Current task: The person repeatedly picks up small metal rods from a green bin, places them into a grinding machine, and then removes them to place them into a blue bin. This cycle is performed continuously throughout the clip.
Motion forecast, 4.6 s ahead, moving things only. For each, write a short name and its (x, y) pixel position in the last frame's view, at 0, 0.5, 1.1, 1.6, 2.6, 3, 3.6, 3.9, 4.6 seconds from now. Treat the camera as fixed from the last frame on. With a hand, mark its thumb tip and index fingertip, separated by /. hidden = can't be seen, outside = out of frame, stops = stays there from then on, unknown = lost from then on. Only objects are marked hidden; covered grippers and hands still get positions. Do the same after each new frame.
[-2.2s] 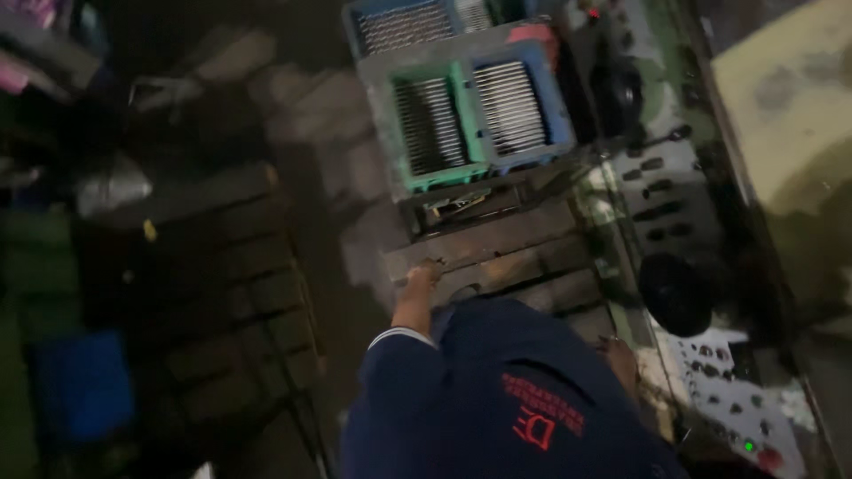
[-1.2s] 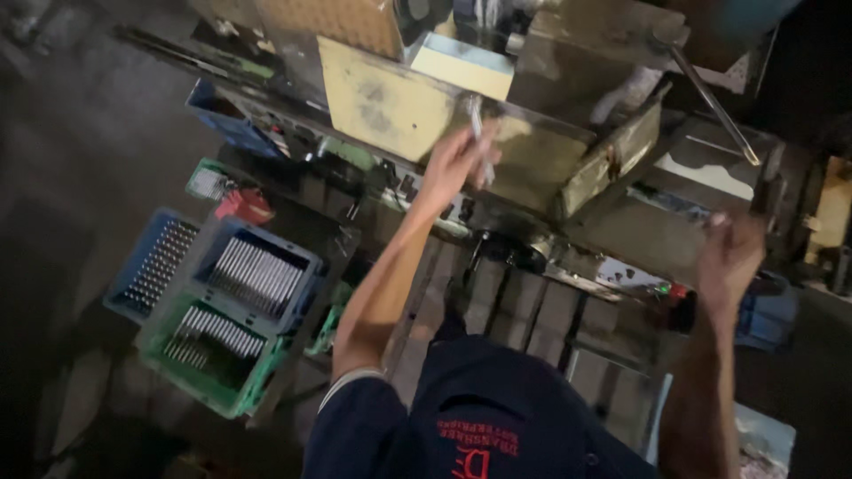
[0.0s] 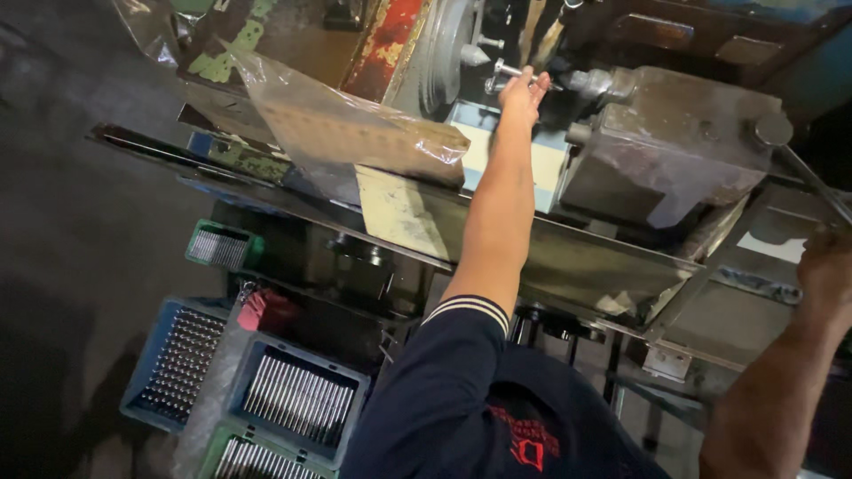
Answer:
small steel rod: (528, 79) (523, 69) (518, 54) (512, 53) (527, 111) hidden hidden hidden hidden
small steel rod: hidden hidden hidden hidden (552, 296) (600, 434) (576, 437) (575, 442) (539, 458)
metal driving dog clamp: (497, 73) (489, 68) (484, 52) (478, 54) (494, 102) hidden hidden hidden hidden
metal driving dog clamp: hidden hidden hidden hidden (544, 254) (610, 419) (587, 428) (582, 432) (571, 442)
small dark clamp key: hidden hidden hidden hidden (623, 408) (624, 417) (603, 431) (605, 438) (593, 451)
steel tailstock lever: (816, 182) (815, 180) (798, 170) (802, 183) (789, 224) stops
left hand: (531, 59)/(531, 61) (524, 53)/(525, 58) (518, 41)/(519, 45) (504, 38)/(506, 42) (568, 284)/(574, 274) (595, 457)/(606, 429) (591, 433)/(589, 424) (592, 434)/(585, 425) (571, 432)/(576, 430)
right hand: (828, 229)/(814, 237) (829, 224)/(810, 232) (813, 230)/(811, 240) (811, 281)/(818, 250) (646, 386)/(631, 385) (627, 415)/(609, 410) (615, 433)/(606, 422) (613, 439)/(606, 429) (589, 462)/(589, 456)

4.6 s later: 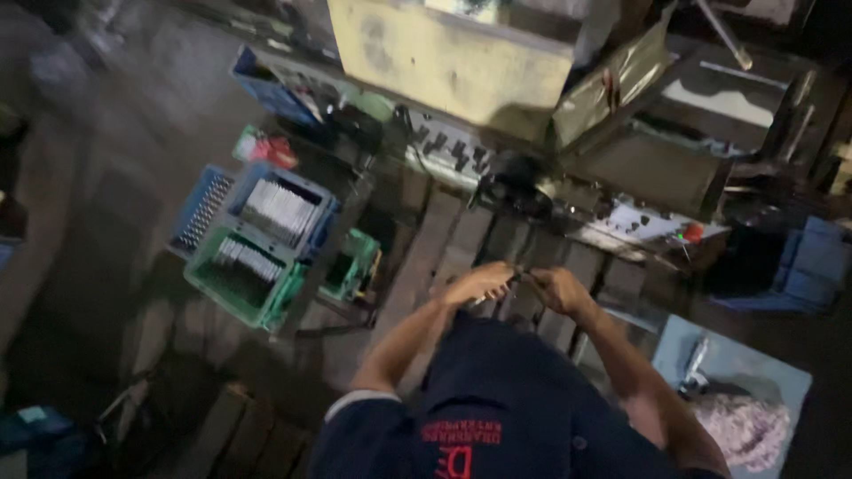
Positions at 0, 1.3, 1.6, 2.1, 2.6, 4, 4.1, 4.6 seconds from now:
small steel rod: (490, 293) (464, 278) (442, 282) (388, 260) (267, 220) hidden hidden hidden
metal driving dog clamp: (516, 273) (549, 293) (519, 297) (514, 307) (509, 308) (516, 326) (514, 322) (521, 328)
small dark clamp key: (532, 277) (558, 295) (530, 299) (522, 307) (519, 307) (523, 320) (521, 318) (532, 327)
left hand: (520, 270)/(528, 273) (467, 280)/(469, 284) (452, 278)/(446, 272) (390, 256)/(386, 248) (267, 217)/(259, 209) (259, 274)/(259, 271) (266, 275)/(265, 271) (278, 277)/(281, 263)
right hand: (527, 284)/(531, 284) (545, 289)/(546, 286) (512, 293)/(509, 292) (505, 298)/(506, 299) (504, 303)/(511, 304) (505, 316)/(508, 313) (504, 317)/(507, 314) (516, 322)/(515, 317)

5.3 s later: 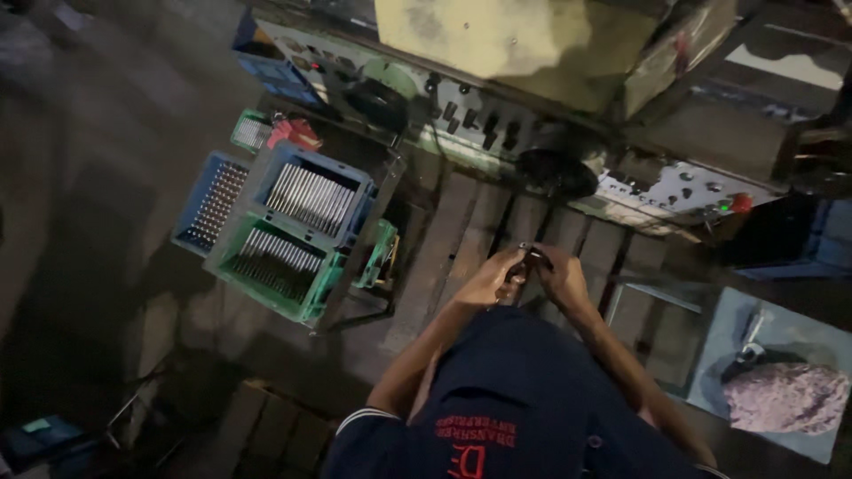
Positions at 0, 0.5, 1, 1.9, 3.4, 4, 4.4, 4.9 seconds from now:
small steel rod: (513, 273) (538, 264) (546, 252) (569, 216) (584, 250) (438, 265) (457, 237) outside
metal driving dog clamp: (526, 250) (553, 236) (556, 226) (574, 197) (579, 230) (426, 256) (444, 223) outside
small dark clamp key: (542, 258) (574, 242) (576, 235) (599, 211) hidden (616, 276) hidden hidden
left hand: (516, 253)/(521, 261) (540, 230)/(541, 247) (542, 218)/(557, 224) (560, 199)/(583, 197) (578, 236)/(598, 217) (446, 245)/(451, 246) (460, 226)/(464, 231) outside
right hand: (535, 258)/(533, 243) (576, 240)/(569, 234) (582, 226)/(570, 241) (600, 215)/(600, 217) (588, 222)/(573, 252) (618, 266)/(613, 276) (658, 207)/(647, 209) (792, 51)/(800, 45)

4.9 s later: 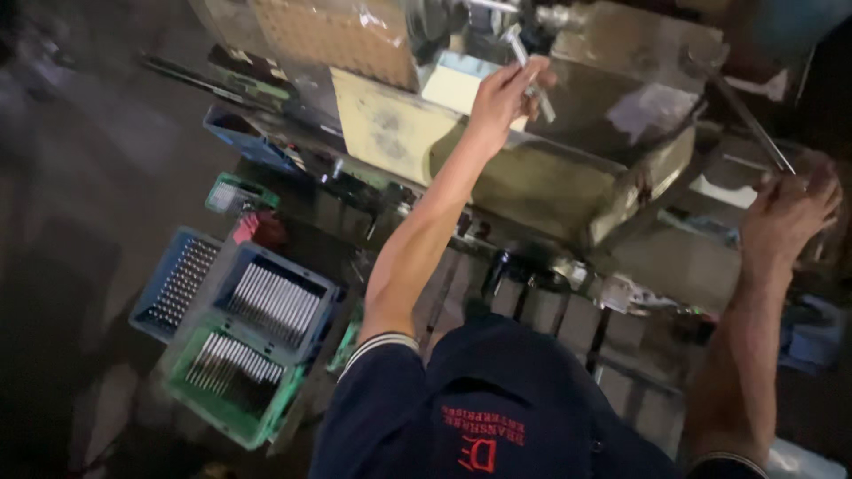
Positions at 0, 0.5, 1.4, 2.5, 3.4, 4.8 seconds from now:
small steel rod: (502, 7) (502, 7) (503, 23) (484, 13) (555, 235) (543, 353)
small steel rod: (532, 77) (523, 2) (513, 10) outside hidden hidden
metal driving dog clamp: hidden outside (476, 22) (459, 16) (549, 202) (547, 333)
metal driving dog clamp: (513, 35) outside (487, 2) outside hidden hidden
small dark clamp key: hidden hidden hidden hidden (606, 299) (575, 349)
steel tailstock lever: (751, 122) (771, 102) (785, 91) (760, 114) stops
left hand: (526, 78)/(539, 72) outside/(523, 1) outside/(518, 3) outside (572, 238)/(575, 222) (558, 335)/(552, 330)
right hand: (770, 194)/(777, 188) (769, 171)/(762, 164) (790, 140)/(776, 140) (715, 221)/(718, 218) (633, 299)/(612, 292) (581, 342)/(568, 346)

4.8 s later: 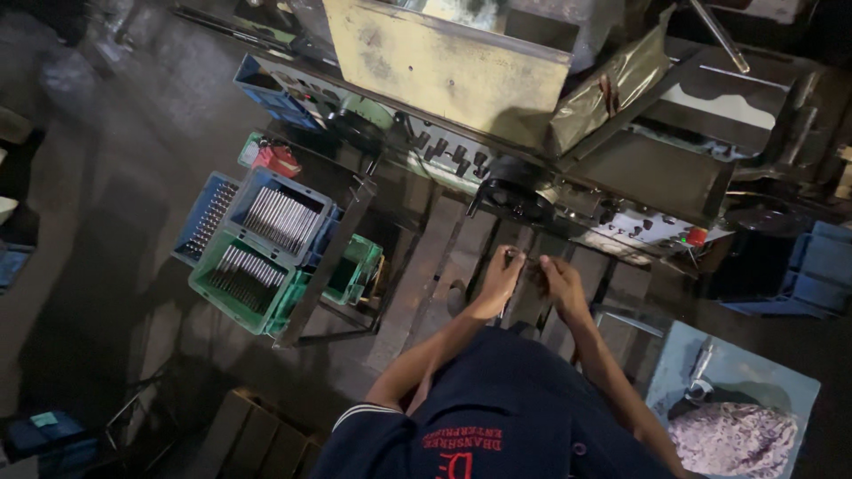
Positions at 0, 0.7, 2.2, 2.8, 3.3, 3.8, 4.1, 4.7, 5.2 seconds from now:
small steel rod: (509, 274) (515, 273) (514, 272) (517, 270) (503, 298) (502, 301) (476, 273) (392, 267) (305, 228)
metal driving dog clamp: (513, 254) (522, 256) (519, 260) (524, 258) (534, 272) (530, 271) (558, 274) (513, 306) (487, 316)
small dark clamp key: (538, 267) (538, 270) (537, 273) (540, 269) (549, 281) (562, 277) (569, 275) (524, 306) (496, 316)
left hand: (522, 255)/(519, 252) (526, 260)/(522, 257) (530, 261)/(528, 259) (529, 259)/(526, 257) (537, 264)/(541, 269) (529, 267)/(528, 277) (488, 267)/(484, 268) (398, 263)/(400, 251) (314, 233)/(307, 221)
right hand: (542, 259)/(532, 266) (546, 263)/(537, 277) (545, 268)/(537, 284) (549, 263)/(546, 282) (545, 281)/(554, 289) (535, 283)/(528, 268) (553, 273)/(554, 278) (504, 301)/(506, 301) (476, 311)/(480, 309)

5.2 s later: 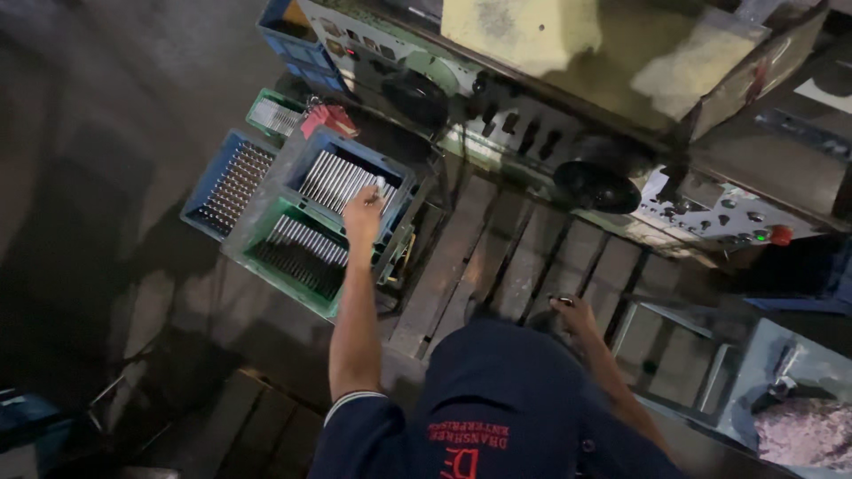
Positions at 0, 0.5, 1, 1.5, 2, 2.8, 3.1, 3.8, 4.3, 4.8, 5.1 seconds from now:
small steel rod: (374, 196) (346, 179) (320, 180) (349, 179) (380, 209) hidden hidden hidden hidden hidden hidden
small steel rod: hidden hidden hidden hidden hidden hidden (297, 286) (552, 285) (578, 267) (602, 253) (599, 244)
metal driving dog clamp: (558, 302) (559, 306) (562, 316) (569, 326) (564, 322) (556, 309) (563, 301) (578, 262) (596, 241) (616, 226) (612, 225)
small dark clamp key: (568, 302) (570, 305) (571, 313) (579, 323) (576, 319) (565, 305) (575, 302) (596, 271) (613, 251) (633, 243) (640, 250)
left hand: (383, 201)/(376, 189) (353, 182)/(347, 172) (325, 180)/(320, 170) (353, 178)/(354, 172) (380, 203)/(385, 200) (323, 260)/(331, 249) (295, 264)/(297, 258) (564, 255)/(563, 269) (583, 232)/(584, 251) (605, 222)/(622, 226) (606, 227)/(617, 224)
right hand: (548, 296)/(548, 295) (553, 299)/(551, 294) (553, 306)/(557, 315) (561, 317)/(566, 314) (554, 310)/(559, 314) (548, 300)/(551, 297) (561, 298)/(562, 295) (588, 267)/(587, 251) (627, 244)/(617, 250) (643, 233)/(629, 249) (647, 230)/(634, 254)

